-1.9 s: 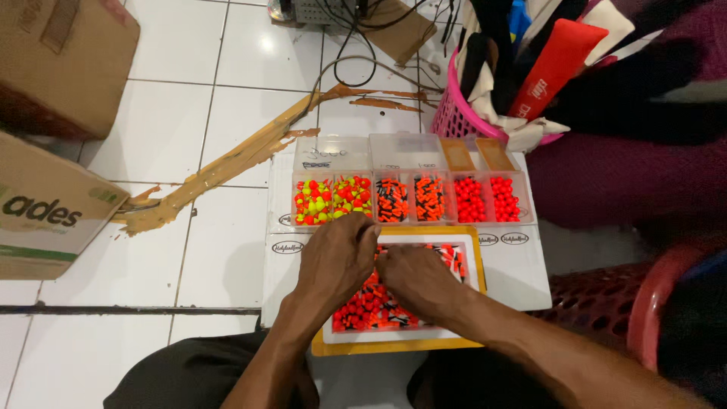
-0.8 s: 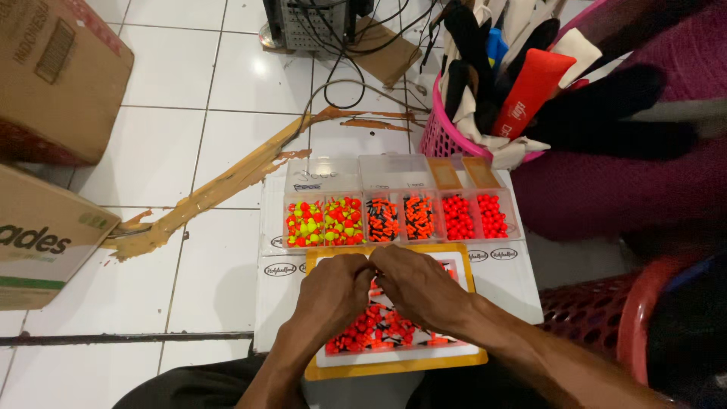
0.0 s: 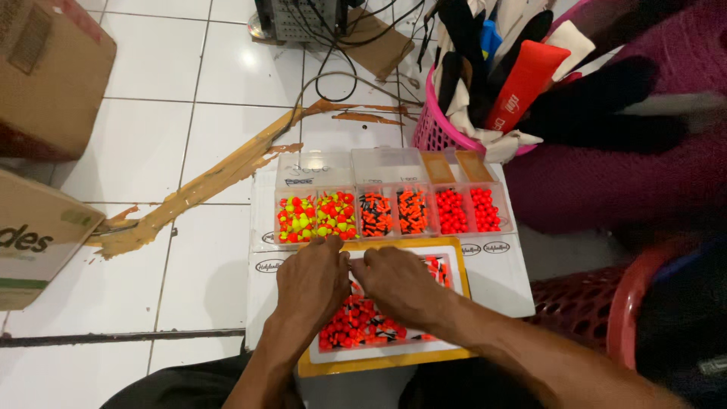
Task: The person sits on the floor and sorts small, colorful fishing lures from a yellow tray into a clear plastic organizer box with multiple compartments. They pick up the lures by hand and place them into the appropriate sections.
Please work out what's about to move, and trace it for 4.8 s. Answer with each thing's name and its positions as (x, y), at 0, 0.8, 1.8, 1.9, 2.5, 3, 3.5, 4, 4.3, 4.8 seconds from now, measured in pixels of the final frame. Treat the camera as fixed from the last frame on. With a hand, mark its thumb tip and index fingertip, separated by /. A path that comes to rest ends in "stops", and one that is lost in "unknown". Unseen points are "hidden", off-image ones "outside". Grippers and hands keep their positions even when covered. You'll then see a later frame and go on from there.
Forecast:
left hand: (343, 260)/(338, 253) (355, 279)/(356, 272) (360, 270)/(356, 280) (361, 268)/(358, 274) (342, 251)/(339, 252) (336, 249)/(333, 253) (346, 262)/(341, 266) (348, 260)/(349, 267) (339, 248)/(338, 250) (335, 249)/(333, 251)
right hand: (369, 282)/(369, 278) (367, 276)/(365, 278) (381, 264)/(368, 260) (380, 256)/(373, 260) (394, 215)/(393, 208) (388, 283)/(382, 280) (385, 280)/(381, 276) (374, 264)/(371, 264) (394, 218)/(398, 216) (381, 219)/(385, 216)

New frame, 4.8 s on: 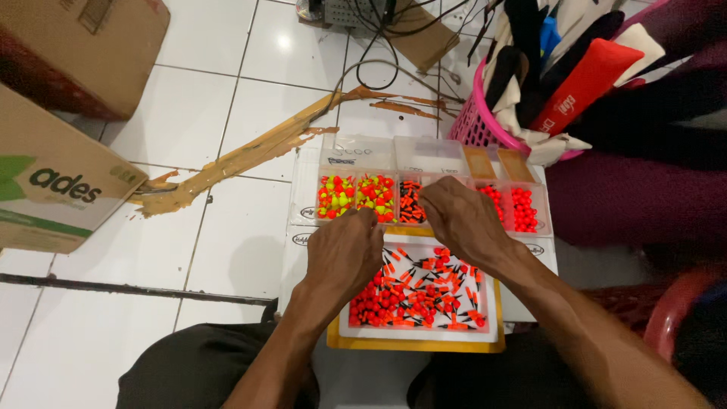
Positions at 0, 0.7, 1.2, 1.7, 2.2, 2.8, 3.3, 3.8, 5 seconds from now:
left hand: (377, 230)/(373, 233) (378, 238)/(372, 242) (387, 238)/(388, 245) (397, 236)/(395, 245) (384, 218)/(385, 225) (380, 219)/(376, 227) (382, 226)/(375, 234) (386, 244)/(388, 255) (375, 218)/(369, 224)
right hand: (422, 207)/(425, 205) (410, 262)/(406, 256) (400, 249)/(393, 240) (419, 231)/(414, 233) (430, 204)/(433, 205) (412, 233)/(413, 233) (401, 267)/(403, 265) (406, 251)/(407, 251) (400, 270)/(389, 264)

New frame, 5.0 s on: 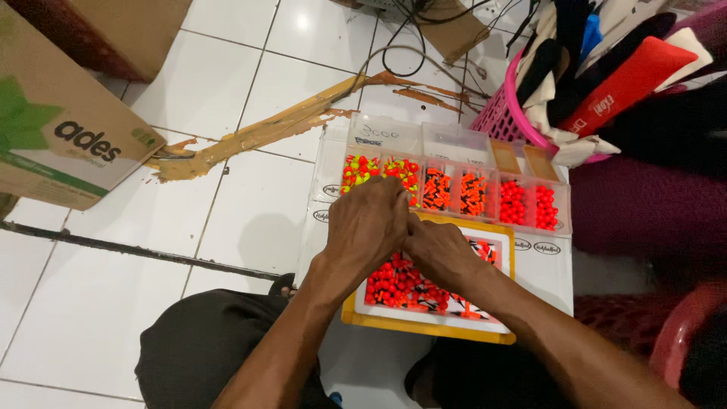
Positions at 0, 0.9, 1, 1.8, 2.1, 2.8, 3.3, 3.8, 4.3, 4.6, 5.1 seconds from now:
left hand: (404, 199)/(396, 205) (403, 202)/(395, 210) (404, 203)/(396, 211) (406, 211)/(404, 220) (403, 207)/(395, 214) (401, 206)/(390, 213) (396, 229)/(393, 237) (397, 207)/(392, 214) (403, 209)/(393, 215) (396, 203)/(387, 210) (395, 204)/(387, 208)
right hand: (417, 255)/(407, 249) (423, 253)/(420, 254) (422, 257)/(420, 259) (451, 209)/(446, 203) (447, 203)/(447, 196) (410, 244)/(410, 245) (418, 240)/(414, 240) (462, 189)/(461, 185) (451, 174)/(456, 174) (440, 176)/(444, 177) (400, 240)/(397, 241)

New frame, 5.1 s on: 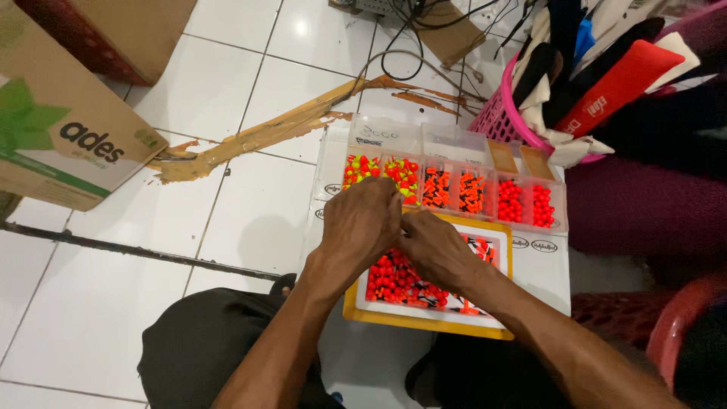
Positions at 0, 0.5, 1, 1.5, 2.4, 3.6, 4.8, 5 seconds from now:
left hand: (397, 200)/(389, 205) (402, 202)/(392, 209) (400, 208)/(389, 215) (429, 229)/(426, 232) (421, 206)/(414, 217) (414, 200)/(407, 204) stops
right hand: (401, 237)/(398, 239) (432, 242)/(429, 242) (414, 256)/(413, 246) (437, 209)/(422, 205) (447, 200)/(449, 197) (400, 246)/(399, 237) (398, 242)/(390, 233) (389, 249)/(381, 239)

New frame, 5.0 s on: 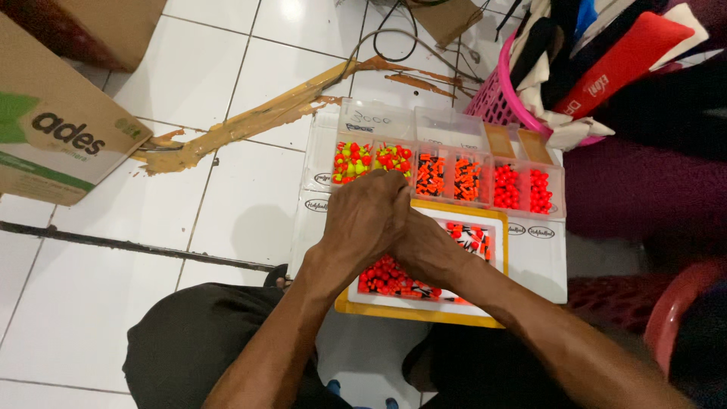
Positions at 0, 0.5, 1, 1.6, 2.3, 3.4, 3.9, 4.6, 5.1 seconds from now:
small orange and black lure: hidden hidden hidden hidden hidden (410, 207) (468, 195) hidden hidden
left hand: (407, 191)/(400, 195) (399, 197)/(393, 204) (395, 233)/(390, 245) (401, 211)/(387, 214) (402, 207)/(391, 208) (408, 226)/(400, 229) (398, 206)/(391, 213) (397, 200)/(384, 207) (397, 202)/(384, 207)
right hand: (382, 240)/(373, 230) (402, 239)/(393, 229) (404, 227)/(395, 221) (440, 181)/(451, 183) (440, 203)/(440, 201) (415, 211)/(400, 200) (442, 194)/(439, 184) (413, 234)/(411, 231) (402, 247)/(395, 239)

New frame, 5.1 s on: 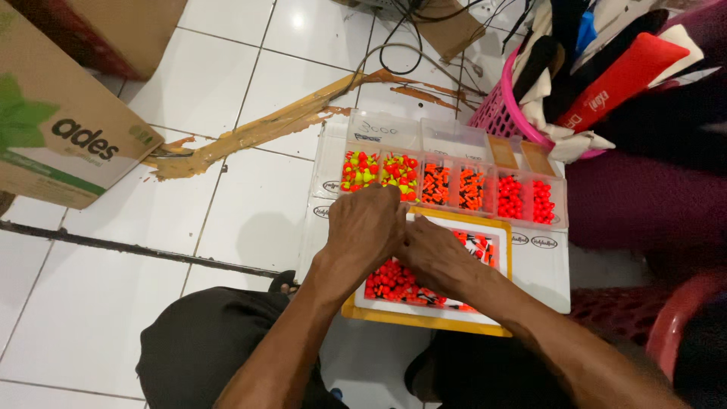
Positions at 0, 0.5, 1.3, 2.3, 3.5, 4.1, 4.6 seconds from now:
left hand: (404, 209)/(390, 214) (406, 231)/(405, 235) (401, 208)/(389, 213) (384, 209)/(384, 210) (394, 207)/(385, 210) (393, 201)/(384, 204) (401, 216)/(395, 229)
right hand: (407, 254)/(400, 246) (429, 213)/(421, 209) (443, 187)/(443, 173) (397, 219)/(398, 217) (470, 200)/(461, 196) (382, 227)/(378, 208) (410, 220)/(402, 204)

